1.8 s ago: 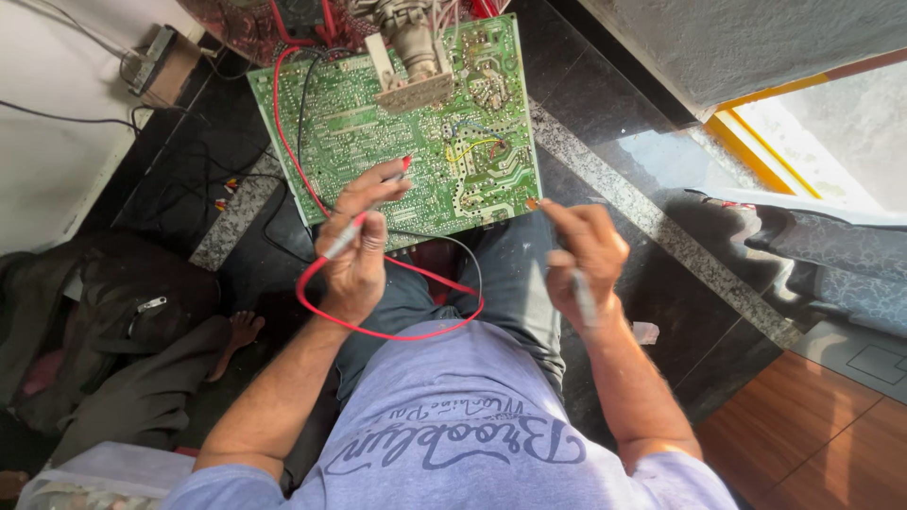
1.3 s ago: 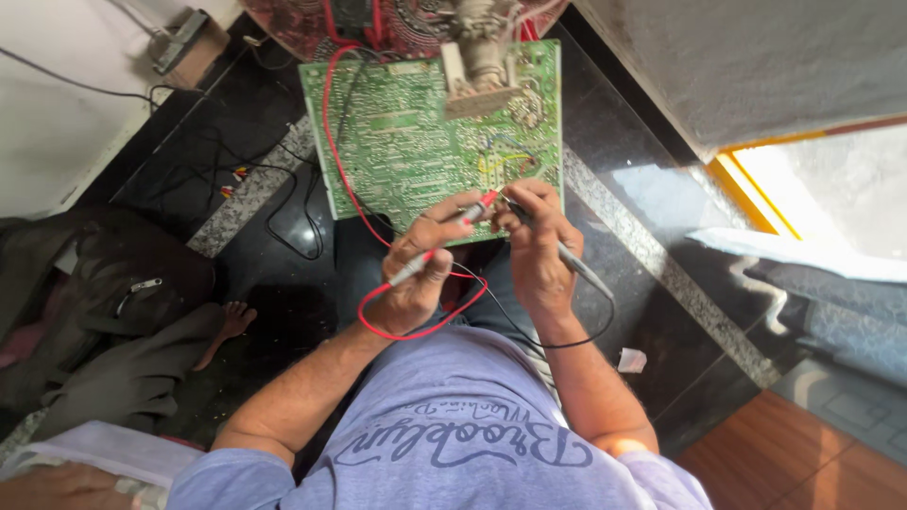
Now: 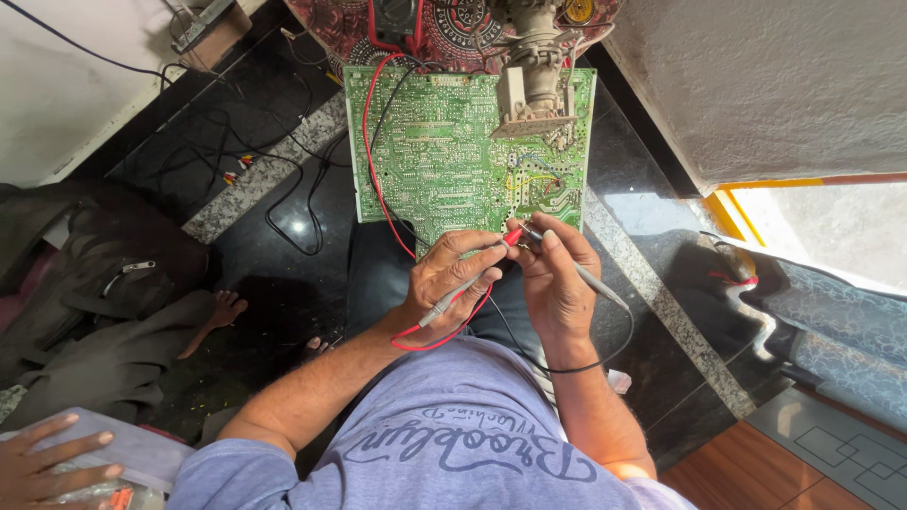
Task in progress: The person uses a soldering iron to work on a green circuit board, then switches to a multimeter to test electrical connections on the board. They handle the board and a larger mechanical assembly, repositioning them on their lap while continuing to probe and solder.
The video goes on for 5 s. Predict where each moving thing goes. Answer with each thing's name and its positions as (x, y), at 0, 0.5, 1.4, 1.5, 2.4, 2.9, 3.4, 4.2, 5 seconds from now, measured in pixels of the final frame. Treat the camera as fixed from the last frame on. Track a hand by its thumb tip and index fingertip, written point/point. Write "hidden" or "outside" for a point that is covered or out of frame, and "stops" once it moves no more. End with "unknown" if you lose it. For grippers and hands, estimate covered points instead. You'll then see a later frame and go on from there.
red-tipped multimeter probe: (471, 276) (500, 271) (490, 298) (489, 296) (487, 294) (486, 300) (489, 303) (484, 308) (481, 307)
black-tipped multimeter probe: (578, 269) (610, 264) (592, 272) (591, 270) (585, 267) (583, 269) (583, 270) (577, 271) (576, 267)
red and black multimeter: (395, 21) (395, 21) outside outside outside outside outside outside outside
left hand: (499, 274)/(502, 250) (367, 141)/(375, 130) outside outside outside outside outside (403, 4)/outside (424, 33)/outside
right hand: (551, 236)/(539, 215) (576, 229)/(565, 213) (558, 245)/(544, 235) (557, 245)/(543, 235) (553, 241)/(540, 232) (549, 243)/(533, 234) (549, 245)/(536, 236) (544, 248)/(529, 239) (541, 244)/(526, 237)

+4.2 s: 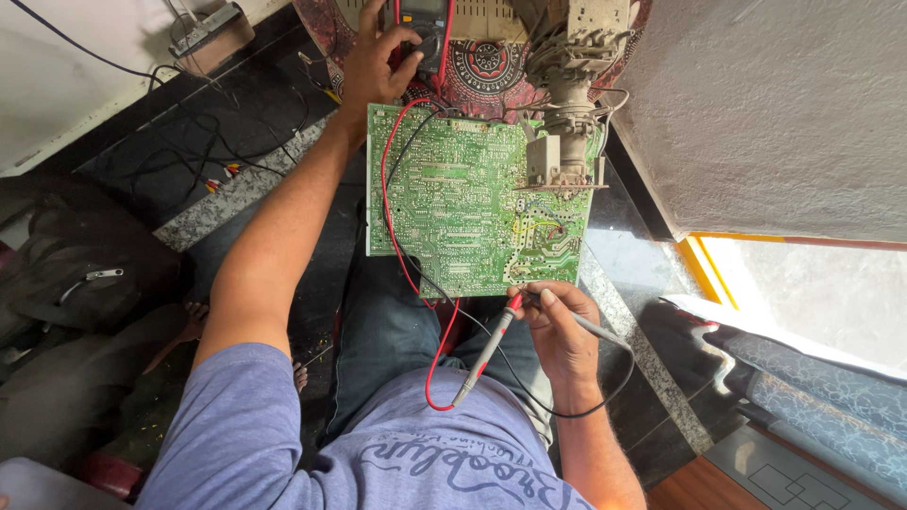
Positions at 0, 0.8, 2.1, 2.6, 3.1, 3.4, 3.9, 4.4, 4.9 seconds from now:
red-tipped multimeter probe: (488, 350) (485, 349) (483, 348) (485, 349) (478, 320) (482, 296) (453, 210) (504, 150) (517, 145)
black-tipped multimeter probe: (580, 320) (578, 317) (575, 315) (578, 317) (575, 311) (574, 300) (610, 250) (603, 244) (578, 205)
red and black multimeter: (422, 38) (421, 34) (419, 36) (421, 67) stops
left hand: (424, 49)/(417, 36) (443, 79)/outside (424, 44)/(421, 32) outside (465, 288)/(476, 265) (508, 290)/(527, 264) (484, 192)/(490, 176) (482, 172)/(486, 140) (479, 135)/(497, 125)
right hand: (549, 296)/(534, 286) (546, 292)/(532, 283) (542, 291)/(529, 283) (547, 292)/(534, 284) (548, 282)/(541, 265) (547, 269)/(542, 255) (595, 225)/(596, 216) (595, 223)/(595, 219) (560, 192)/(567, 178)

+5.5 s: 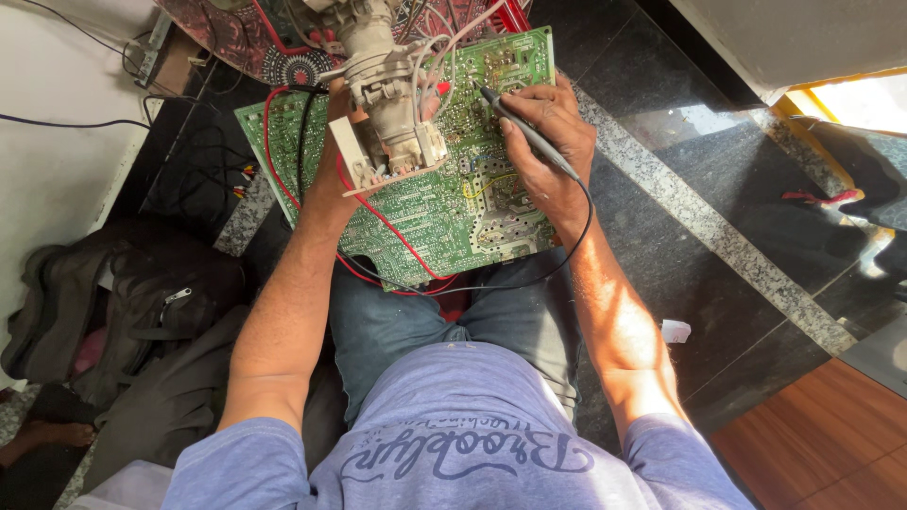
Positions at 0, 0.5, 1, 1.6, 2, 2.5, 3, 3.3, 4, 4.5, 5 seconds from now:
left hand: (362, 87)/(420, 80) (386, 93)/(408, 67) (379, 104)/(401, 65) (402, 137)/(397, 74) (396, 126)/(389, 71) (388, 120)/(397, 70) (384, 110)/(402, 69) (383, 114)/(391, 66) (409, 133)/(395, 81) (390, 124)/(378, 68) (374, 101)/(399, 68)

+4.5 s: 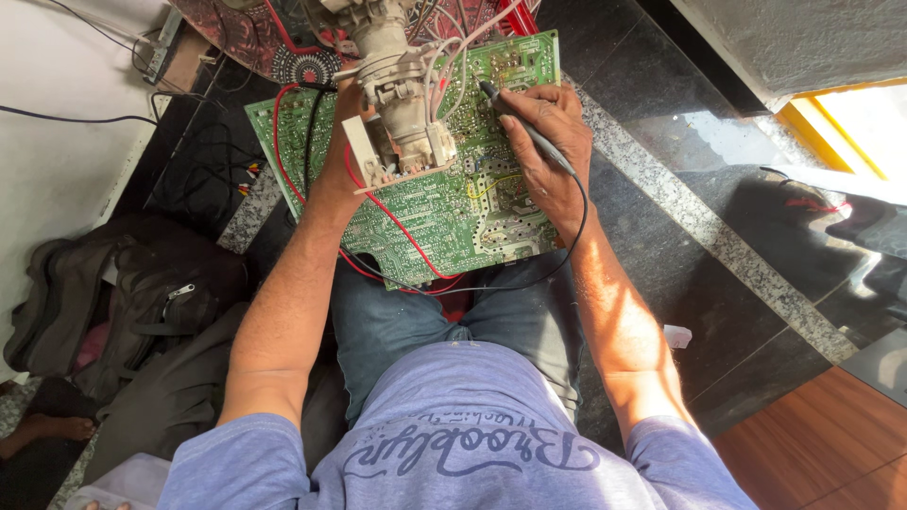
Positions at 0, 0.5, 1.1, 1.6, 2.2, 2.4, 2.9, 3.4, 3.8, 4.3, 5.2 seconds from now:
red-tipped multimeter probe: (437, 85) (441, 93) (444, 94) (451, 92) (452, 100) (453, 102) (451, 105) (452, 105) (456, 105) (394, 121) (305, 311)
black-tipped multimeter probe: (529, 130) (536, 141) (531, 145) (533, 142) (532, 139) (529, 137) (527, 136) (527, 135) (527, 135) (535, 137) (357, 250)
left hand: (397, 125)/(385, 69) (382, 102)/(406, 69) (414, 129)/(420, 68) (416, 119)/(426, 73) (426, 124)/(422, 81) (412, 113)/(415, 77) (423, 138)/(427, 84) (429, 139)/(426, 89) (425, 131)/(417, 98) (441, 130)/(430, 103) (331, 293)/(356, 244)
right hand: (501, 121)/(504, 90) (507, 129)/(502, 111) (501, 133)/(496, 114) (504, 132)/(500, 113) (505, 129)/(500, 110) (501, 128)/(498, 102) (494, 131)/(494, 102) (494, 130)/(494, 102) (498, 128)/(499, 101) (498, 124)/(496, 98) (391, 301)/(348, 269)

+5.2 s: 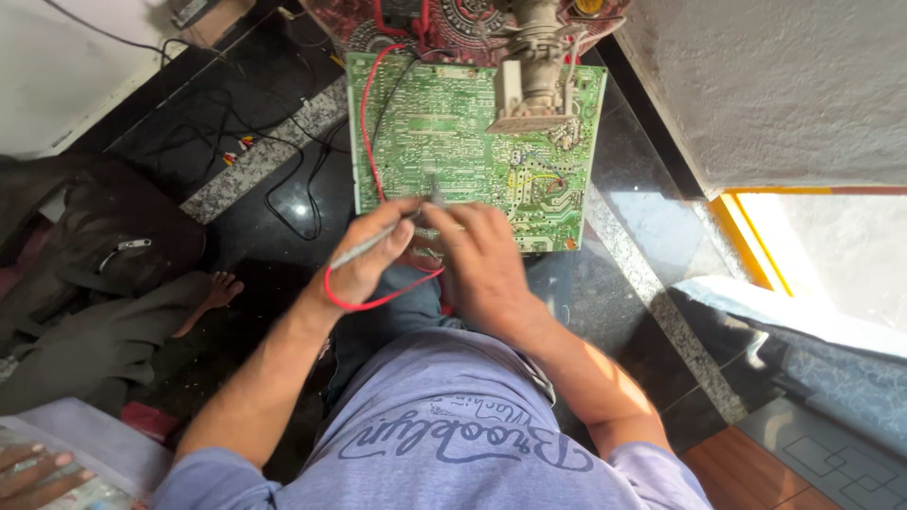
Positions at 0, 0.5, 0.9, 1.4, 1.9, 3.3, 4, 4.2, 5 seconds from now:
red and black multimeter: (401, 16) (401, 16) (401, 16) outside outside (308, 181) (222, 123) hidden hidden
left hand: (405, 226)/(425, 195) outside unknown
right hand: (444, 252)/(432, 206) (377, 265)/(370, 225) (489, 244)/(487, 229) (520, 236)/(519, 223) (528, 240)/(525, 228) (596, 182)/(592, 183) (454, 176)/(437, 169) (599, 179)/(598, 176) (550, 43)/(576, 29)

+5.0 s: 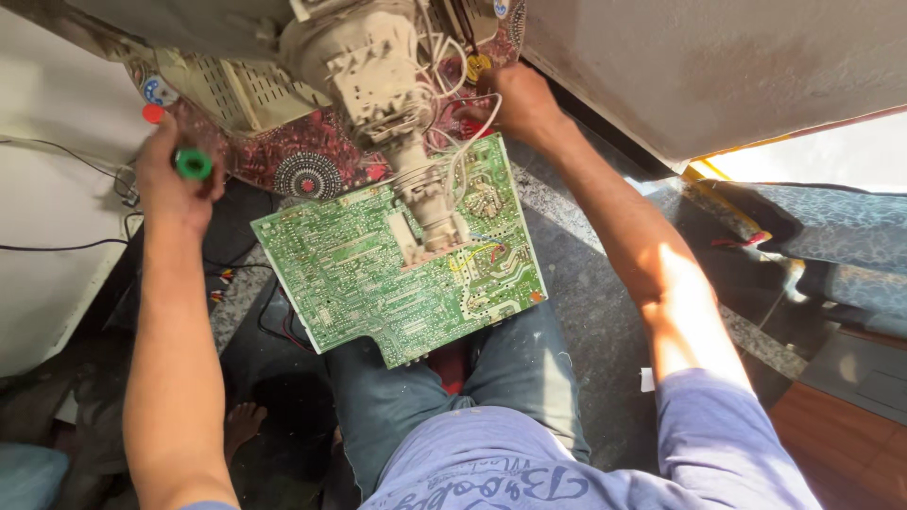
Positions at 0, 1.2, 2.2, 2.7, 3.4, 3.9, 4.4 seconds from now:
small tube with green cap: (188, 160) (141, 318) (537, 254) hidden hidden hidden hidden
red-handled screwdriver: (475, 119) (560, 239) (545, 218) stops
small round yellow tin: (478, 68) (478, 68) (478, 68) (478, 68) (476, 70) (512, 176) hidden
soldering iron: (463, 25) (463, 25) (463, 25) (463, 25) (474, 30) (516, 148) hidden
left hand: (177, 125)/(195, 128) (109, 292)/(128, 287) (541, 251)/(531, 216) (299, 305)/(297, 299) (251, 287)/(258, 273) (242, 298)/(255, 289) (222, 346)/(231, 342)
right hand: (461, 116)/(481, 95) (549, 225)/(558, 228) (539, 267)/(535, 237) (469, 87)/(498, 47) (458, 76)/(477, 43) (499, 169)/(510, 154) (443, 103)/(442, 93)

